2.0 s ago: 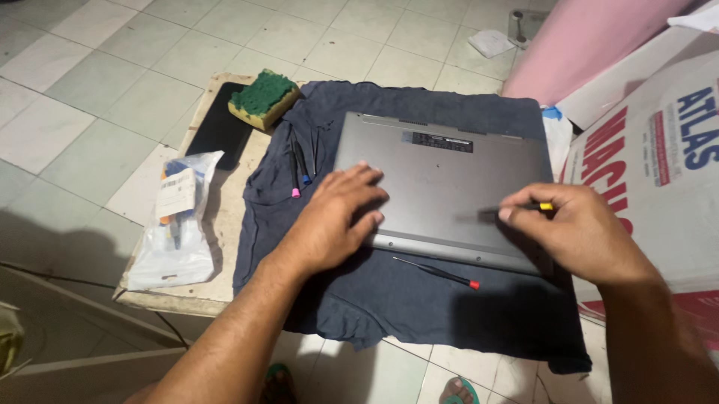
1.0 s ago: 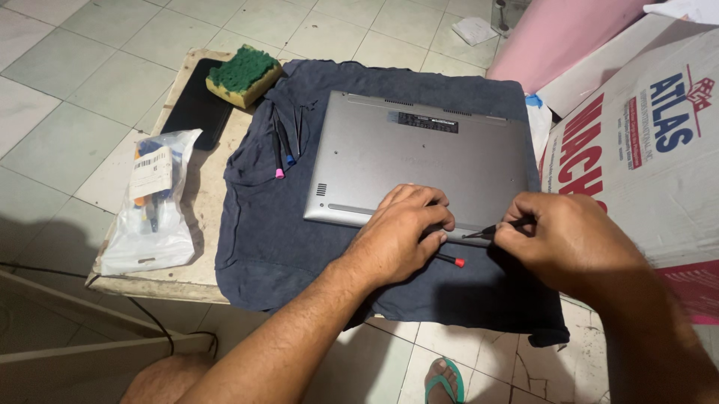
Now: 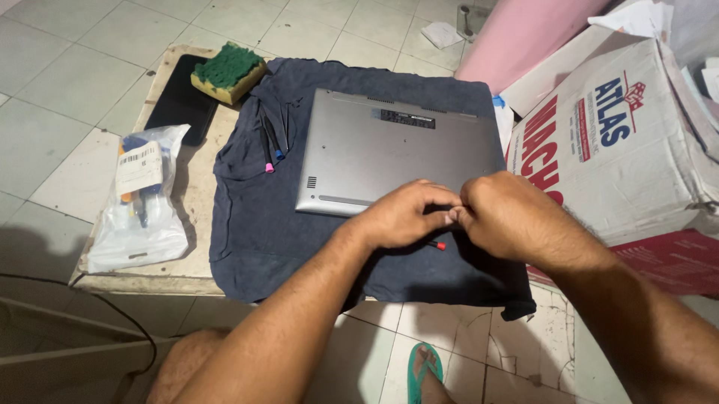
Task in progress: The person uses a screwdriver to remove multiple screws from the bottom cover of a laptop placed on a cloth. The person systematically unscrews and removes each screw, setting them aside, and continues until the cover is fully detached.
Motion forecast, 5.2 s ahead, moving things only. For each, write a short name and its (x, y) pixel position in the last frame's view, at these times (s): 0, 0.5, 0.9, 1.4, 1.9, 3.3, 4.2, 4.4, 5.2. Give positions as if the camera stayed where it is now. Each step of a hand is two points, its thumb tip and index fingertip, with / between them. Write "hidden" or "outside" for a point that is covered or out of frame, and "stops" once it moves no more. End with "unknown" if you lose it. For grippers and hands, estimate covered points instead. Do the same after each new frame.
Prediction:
left hand: (460, 220)/(464, 218) (463, 223)/(472, 216) (459, 219)/(470, 217) (456, 218)/(464, 216) (424, 225)/(426, 198) stops
right hand: (452, 215)/(470, 215) (460, 217)/(487, 225) (455, 216)/(485, 226) (452, 212)/(484, 218) (457, 220)/(472, 221) (459, 222)/(485, 225) (462, 224)/(486, 224) (465, 220)/(487, 229) (472, 231)/(482, 232)

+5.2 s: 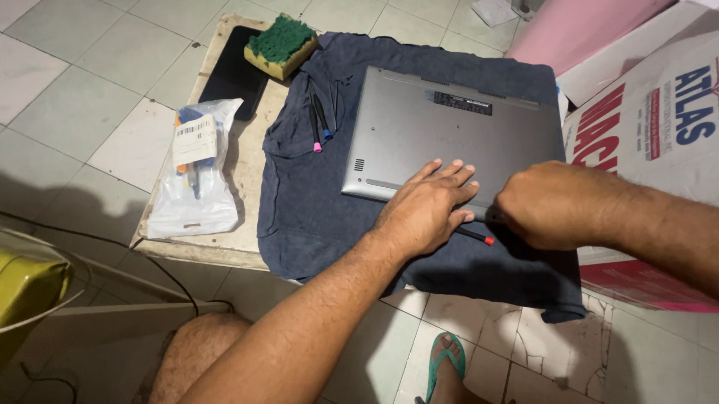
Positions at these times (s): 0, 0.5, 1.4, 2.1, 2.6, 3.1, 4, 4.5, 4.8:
black screwdriver with yellow cap: (508, 216) (507, 217) (467, 192) (438, 192) (426, 194) (427, 194) (423, 197) stops
left hand: (472, 216)/(474, 188) (473, 216)/(475, 188) (406, 212)/(410, 158) (408, 214)/(410, 160) (405, 213)/(409, 161) (400, 210)/(410, 163) stops
right hand: (523, 227)/(535, 229) (518, 216)/(527, 224) (453, 196)/(468, 201) (428, 195)/(450, 207) (426, 198)/(442, 201) (428, 194)/(448, 198) (423, 191)/(453, 210) (422, 194)/(444, 194) (420, 198)/(443, 202)

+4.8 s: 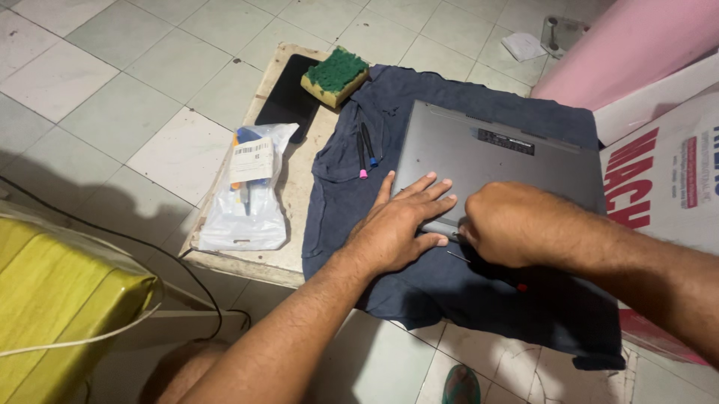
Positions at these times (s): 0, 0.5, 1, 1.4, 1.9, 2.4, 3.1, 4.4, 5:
black screwdriver with yellow cap: (463, 235) (466, 234) (469, 233) (462, 236) (468, 236) (474, 237) (483, 235) (464, 230) (486, 230)
right hand: (466, 237)/(488, 242) (468, 241)/(495, 238) (468, 230)/(490, 233) (468, 240)/(487, 243) (474, 239)/(493, 237) (480, 245)/(477, 241) (480, 245)/(487, 244) (473, 238)/(489, 237) (489, 252)/(497, 247)

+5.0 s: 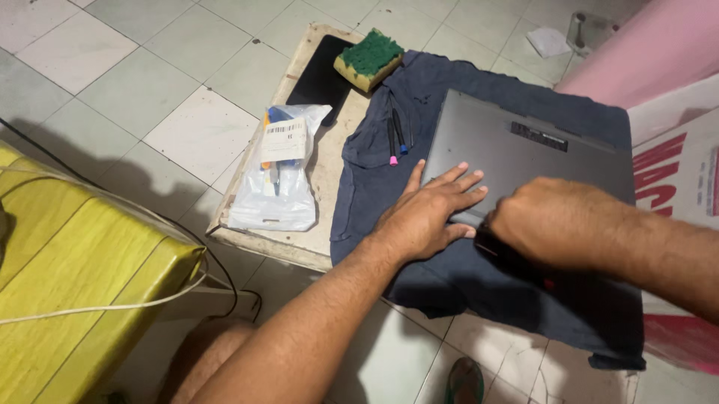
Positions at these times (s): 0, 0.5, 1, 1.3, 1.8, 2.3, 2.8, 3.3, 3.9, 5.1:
black screwdriver with yellow cap: (517, 225) (536, 226) (561, 228) (564, 235) (543, 232) (560, 216) (647, 212) (654, 210) (634, 189) (636, 191)
silver laptop: (530, 176) (530, 176) (530, 176) (530, 176) (530, 176) (530, 176) (536, 189) (538, 190) (553, 191) (553, 191)
left hand: (469, 238)/(484, 193) (472, 240)/(488, 194) (472, 241)/(485, 193) (476, 245)/(485, 183) (468, 241)/(474, 184) (465, 206)/(457, 155) (440, 170)/(425, 150) (435, 160)/(422, 141) (463, 153)/(459, 125) (483, 107)/(467, 106)
right hand: (520, 248)/(528, 243) (533, 236)/(537, 234) (559, 237)/(549, 225) (551, 240)/(547, 228) (540, 238)/(533, 229) (559, 225)/(554, 210) (648, 214)/(630, 213) (653, 215)/(636, 210) (637, 200)/(622, 191) (636, 199)/(617, 197)

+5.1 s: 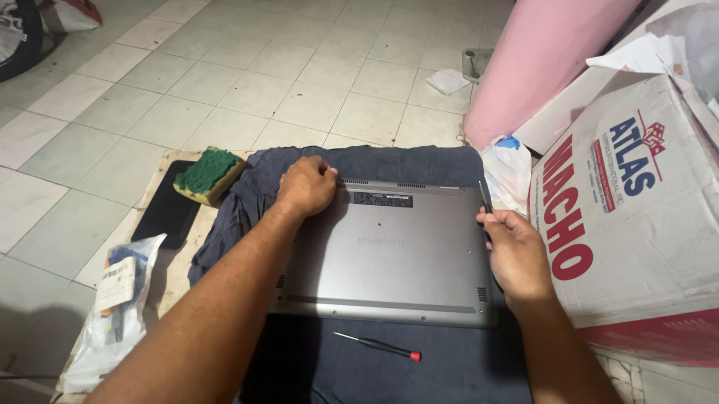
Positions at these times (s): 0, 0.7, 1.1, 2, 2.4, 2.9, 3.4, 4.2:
black screwdriver with yellow cap: (488, 210) (492, 212) (498, 226) stops
left hand: (333, 170)/(326, 170) (402, 174)/(391, 175) (411, 176)/(396, 181) (432, 179)/(416, 185) (438, 178)/(415, 181) (436, 183)/(438, 181) (434, 176)/(439, 177) (464, 176)/(467, 182)

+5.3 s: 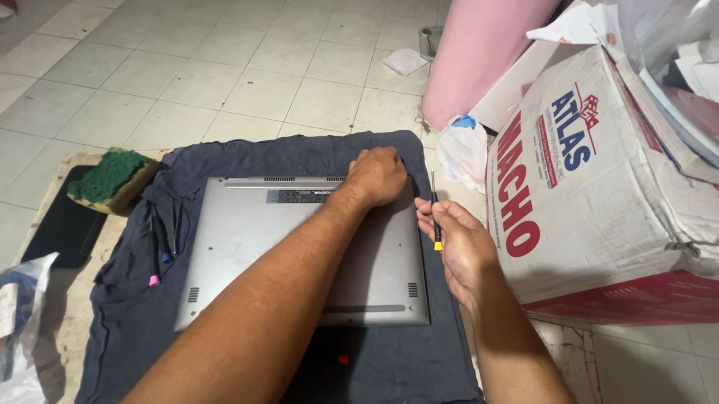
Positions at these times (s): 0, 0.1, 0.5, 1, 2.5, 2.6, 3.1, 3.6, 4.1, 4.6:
black screwdriver with yellow cap: (436, 214) (436, 214) (435, 214) (437, 215) (438, 216) (437, 215) (431, 206) (448, 225) (444, 220) (453, 227)
left hand: (399, 163)/(395, 164) (401, 163)/(395, 162) (388, 175)/(388, 172) (382, 182)/(382, 177) (377, 166)/(363, 169) (374, 167)/(365, 168) (375, 163)/(364, 168) (407, 252)/(418, 253) (439, 282)/(435, 285) (404, 294)/(429, 277)
right hand: (437, 206)/(421, 210) (438, 206)/(423, 209) (438, 205)/(421, 207) (440, 206)/(422, 207) (441, 205)/(420, 210) (440, 205)/(421, 208) (432, 219)/(419, 223) (450, 217)/(434, 221) (448, 219)/(433, 216) (456, 218)/(442, 226)

